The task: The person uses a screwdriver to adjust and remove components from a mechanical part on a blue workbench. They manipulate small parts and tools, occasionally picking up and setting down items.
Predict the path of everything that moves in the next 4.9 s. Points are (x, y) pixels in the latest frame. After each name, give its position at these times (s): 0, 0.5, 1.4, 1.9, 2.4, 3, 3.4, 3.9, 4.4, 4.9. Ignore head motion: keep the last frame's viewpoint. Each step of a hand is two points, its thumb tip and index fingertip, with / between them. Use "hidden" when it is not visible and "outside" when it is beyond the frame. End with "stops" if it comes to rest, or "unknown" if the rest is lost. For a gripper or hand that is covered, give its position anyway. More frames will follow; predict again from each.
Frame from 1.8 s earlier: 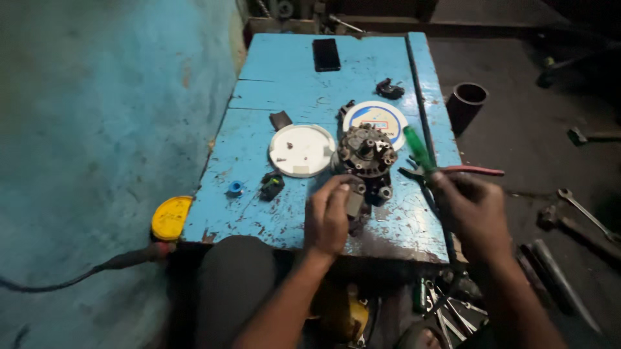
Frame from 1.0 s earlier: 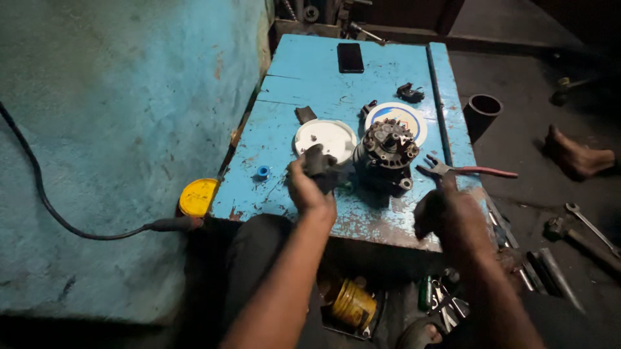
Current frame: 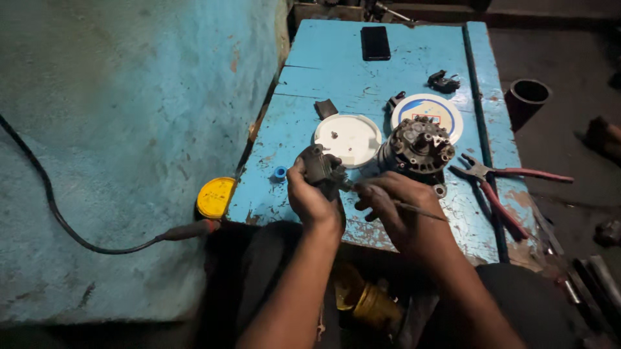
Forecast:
green-handled screwdriver with yellow shaft: (369, 191) (363, 182) (368, 184) (361, 188) (372, 214) (388, 217) (389, 226) (385, 208) (380, 206) (385, 187)
dark grey alternator voltage regulator: (319, 169) (314, 167) (319, 165) (330, 141) (341, 165) (356, 167) (356, 176) (350, 163) (344, 163) (321, 169)
left hand: (296, 163)/(314, 149) (287, 160)/(306, 144) (292, 158)/(311, 140) (306, 131)/(326, 119) (317, 149)/(338, 139) (333, 152)/(353, 143) (333, 162)/(351, 151) (325, 153)/(347, 141) (321, 153)/(341, 139) (297, 159)/(311, 143)
right hand: (370, 191)/(360, 190) (364, 172)/(354, 179) (399, 203)/(408, 123) (438, 161)/(468, 119) (436, 147)/(460, 115) (435, 148)/(448, 122) (436, 154)/(442, 131) (429, 165)/(429, 147) (416, 173)/(409, 164) (396, 205)/(393, 219)

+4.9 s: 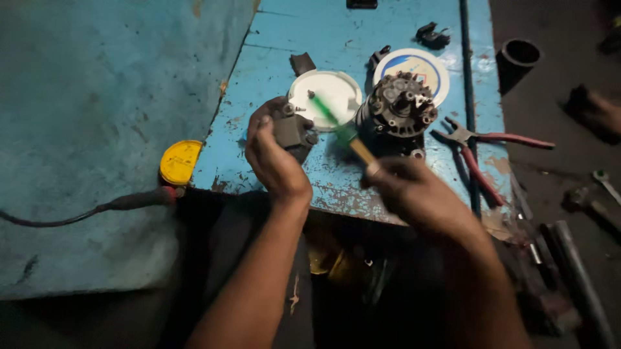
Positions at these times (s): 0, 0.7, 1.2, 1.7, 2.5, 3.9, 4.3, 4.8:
green-handled screwdriver with yellow shaft: (364, 153) (435, 215) (414, 213) (413, 219) (409, 220) (403, 239) (408, 242) (402, 235)
dark grey alternator voltage regulator: (292, 132) (370, 214) (377, 217) (374, 220) (366, 222) (368, 230) stops
left hand: (263, 119)/(282, 100) (357, 209)/(346, 201) (360, 219)/(359, 217) (358, 212)/(350, 213) (349, 208)/(352, 205) (354, 211)/(351, 228) (352, 209)/(341, 230) (353, 210)/(342, 228)
right hand: (374, 174)/(370, 188) (392, 191)/(396, 180) (390, 195)/(390, 187) (385, 201)/(384, 193) (381, 208)/(377, 203) (375, 206)/(380, 198) (379, 210)/(382, 202) (374, 206)/(377, 197)

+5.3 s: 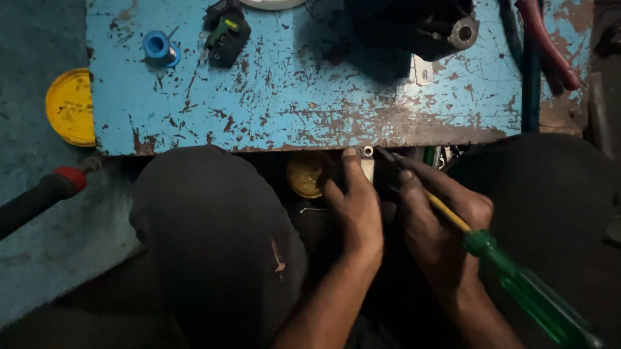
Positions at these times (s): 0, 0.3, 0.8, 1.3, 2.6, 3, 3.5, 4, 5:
green-handled screwdriver with yellow shaft: (465, 228) (468, 229) (471, 234) (468, 228) (472, 234) (472, 235) (473, 235) (472, 216) outside
left hand: (350, 154)/(335, 169) (351, 155)/(341, 169) (349, 153)/(348, 165) (347, 153)/(339, 159) (349, 160)/(337, 176) (348, 158)/(346, 162) (349, 159)/(339, 170) (349, 151)/(334, 173) (341, 161)/(355, 146)
right hand: (408, 174)/(406, 154) (410, 174)/(409, 152) (415, 172)/(409, 158) (407, 170)/(406, 153) (411, 178)/(406, 157) (415, 175)/(412, 160) (414, 175)/(413, 160) (411, 167)/(409, 156) outside

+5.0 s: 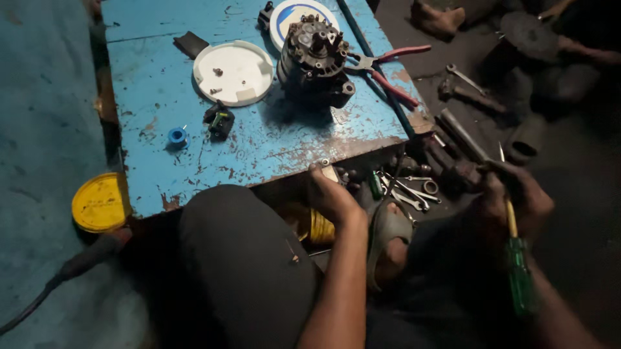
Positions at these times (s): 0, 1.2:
green-handled screwdriver with yellow shaft: (512, 228) (450, 109)
dark grey alternator voltage regulator: (332, 176) (347, 176)
left hand: (311, 169)/(318, 165) (329, 173)/(327, 172)
right hand: (492, 172)/(490, 167) (397, 127)/(383, 118)

